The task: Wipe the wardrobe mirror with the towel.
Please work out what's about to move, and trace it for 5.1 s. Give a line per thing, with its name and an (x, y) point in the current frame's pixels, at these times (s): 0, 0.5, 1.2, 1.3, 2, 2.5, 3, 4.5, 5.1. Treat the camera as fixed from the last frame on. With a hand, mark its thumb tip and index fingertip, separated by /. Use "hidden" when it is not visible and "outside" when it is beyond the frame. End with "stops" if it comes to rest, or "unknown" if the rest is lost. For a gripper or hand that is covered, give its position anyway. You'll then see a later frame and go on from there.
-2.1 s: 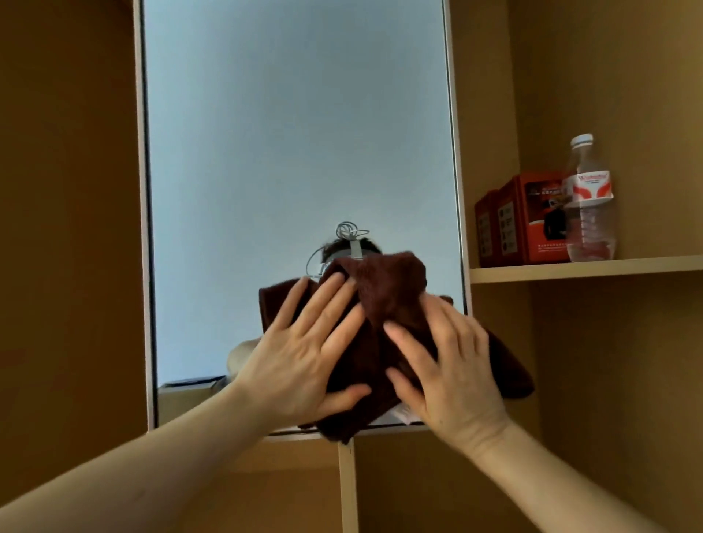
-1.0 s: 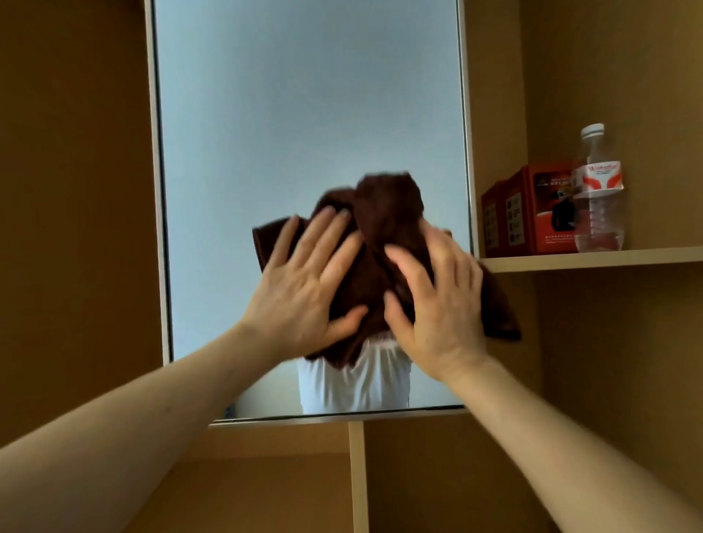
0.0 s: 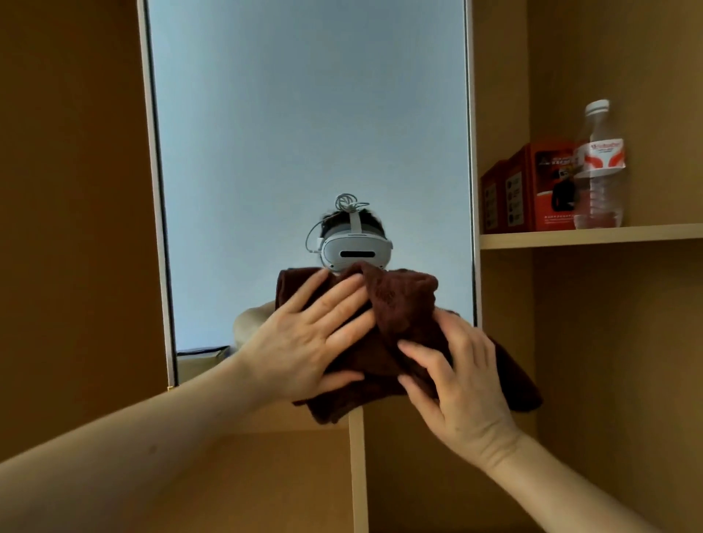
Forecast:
dark brown towel: (390, 334) (382, 304) (370, 241) (372, 310) (331, 269) (272, 101) (356, 204) outside outside
left hand: (366, 363)/(376, 296) (363, 335)/(363, 267) (349, 274)/(345, 208) (348, 336)/(353, 271) (297, 296)/(305, 233) (250, 143)/(245, 79) (311, 242)/(329, 192) (349, 18)/outside outside
right hand: (401, 371)/(403, 333) (399, 336)/(403, 298) (391, 271)/(389, 236) (385, 343)/(383, 308) (364, 322)/(349, 273) (306, 89)/(292, 60) (392, 213)/(383, 193) (386, 22)/outside outside

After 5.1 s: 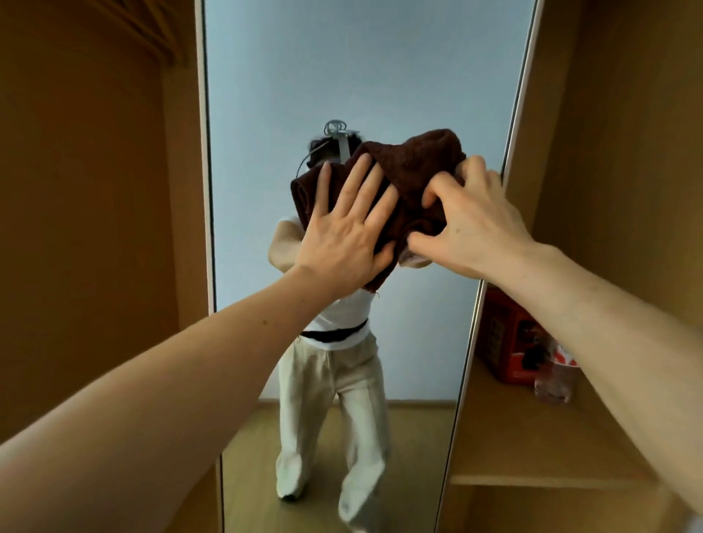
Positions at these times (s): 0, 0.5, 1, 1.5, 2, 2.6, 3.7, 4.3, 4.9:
dark brown towel: (401, 198) (403, 210) (367, 390) (416, 356) (339, 236) (297, 185) (273, 229) (269, 286) (342, 195)
left hand: (392, 236)/(383, 182) (389, 240)/(385, 187) (340, 417)/(365, 378) (386, 380)/(406, 337) (313, 268)/(323, 216) (279, 208)/(281, 180) (172, 145)/(229, 193) (164, 141)/(219, 194) (239, 80)/(210, 56)
right hand: (411, 232)/(429, 198) (415, 245)/(429, 218) (380, 446)/(390, 418) (419, 397)/(437, 381) (353, 271)/(367, 247) (326, 197)/(327, 175) (283, 247)/(264, 204) (277, 312)/(244, 274) (336, 218)/(326, 170)

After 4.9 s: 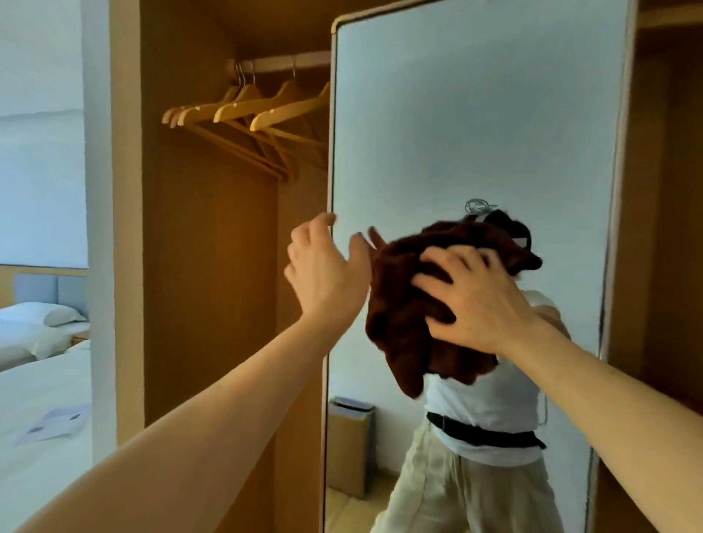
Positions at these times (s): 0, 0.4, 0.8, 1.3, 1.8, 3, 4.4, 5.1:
dark brown towel: (434, 302) (503, 212) (504, 260) (515, 208) (498, 253) (528, 207) (514, 124) (511, 66)
left hand: (356, 230)/(335, 213) (520, 174)/(496, 142) (522, 245)/(520, 199) (526, 209)/(526, 154) (489, 294)/(530, 229) (521, 238)/(556, 171) (523, 150)/(556, 73) (516, 92)/(540, 9)
right hand: (429, 322)/(418, 281) (474, 218)/(485, 168) (511, 268)/(504, 218) (529, 199)/(530, 154) (528, 279)/(533, 229) (551, 216)/(565, 167) (552, 120)/(563, 68) (543, 57)/(545, 3)

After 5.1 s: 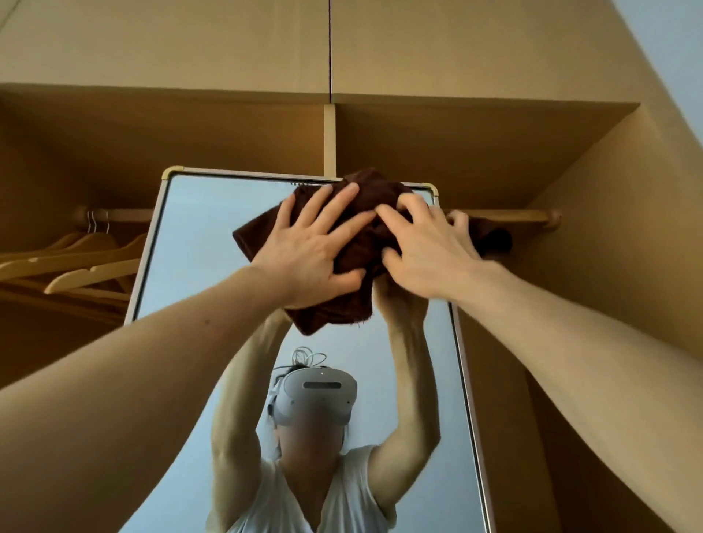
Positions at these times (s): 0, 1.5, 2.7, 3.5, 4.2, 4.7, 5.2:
dark brown towel: (357, 247) (279, 282) (297, 239) (214, 240) (283, 224) (296, 219) (243, 223)
left hand: (363, 271)/(373, 205) (135, 218)/(180, 249) (127, 226)/(181, 264) (123, 223)/(173, 243) (156, 245)/(175, 268) (171, 211)/(178, 229) (169, 215)/(182, 224)
right hand: (384, 242)/(378, 200) (226, 279)/(289, 226) (253, 218)/(304, 192) (162, 235)/(194, 187) (237, 195)/(257, 153) (259, 187)/(264, 157) (204, 188)/(210, 150)

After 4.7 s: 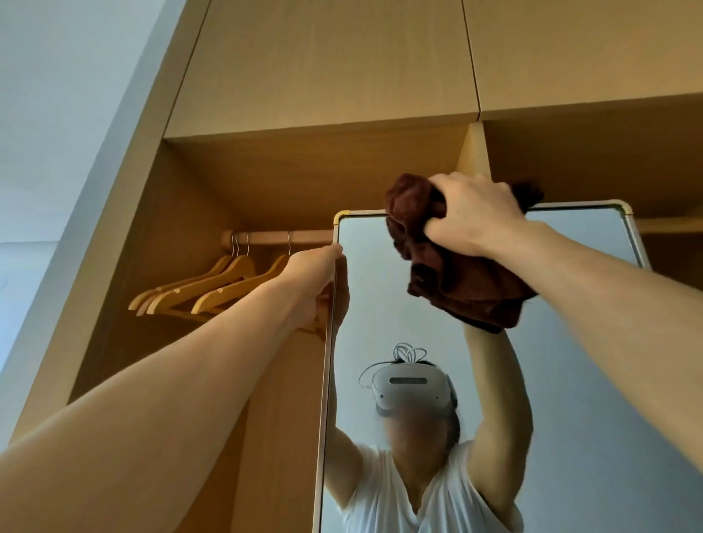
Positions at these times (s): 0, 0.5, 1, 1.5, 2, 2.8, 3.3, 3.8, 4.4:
dark brown towel: (459, 251) (404, 255) (505, 258) (577, 258) (572, 257) (593, 288) (558, 252) (603, 283) (657, 406)
left hand: (341, 247)/(349, 265) (335, 250)/(344, 257) (456, 225)/(443, 160) (503, 231)/(480, 208) (500, 229)/(476, 202) (512, 243)/(489, 198) (511, 247)/(489, 198) (567, 275)/(557, 208) (618, 395)/(595, 276)
right hand: (424, 220)/(422, 187) (372, 225)/(371, 184) (473, 228)/(466, 179) (538, 225)/(535, 192) (533, 212)/(531, 195) (605, 251)/(649, 211) (572, 202)/(605, 197) (613, 238)/(620, 236) (651, 368)/(679, 345)

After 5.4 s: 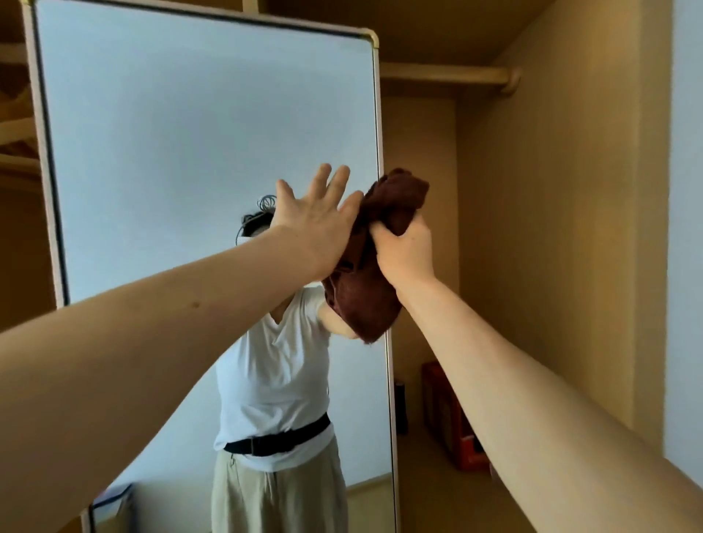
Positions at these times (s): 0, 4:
dark brown towel: (373, 258) outside
left hand: (323, 245)/(355, 181) (418, 532)/outside
right hand: (369, 215)/(383, 203) outside

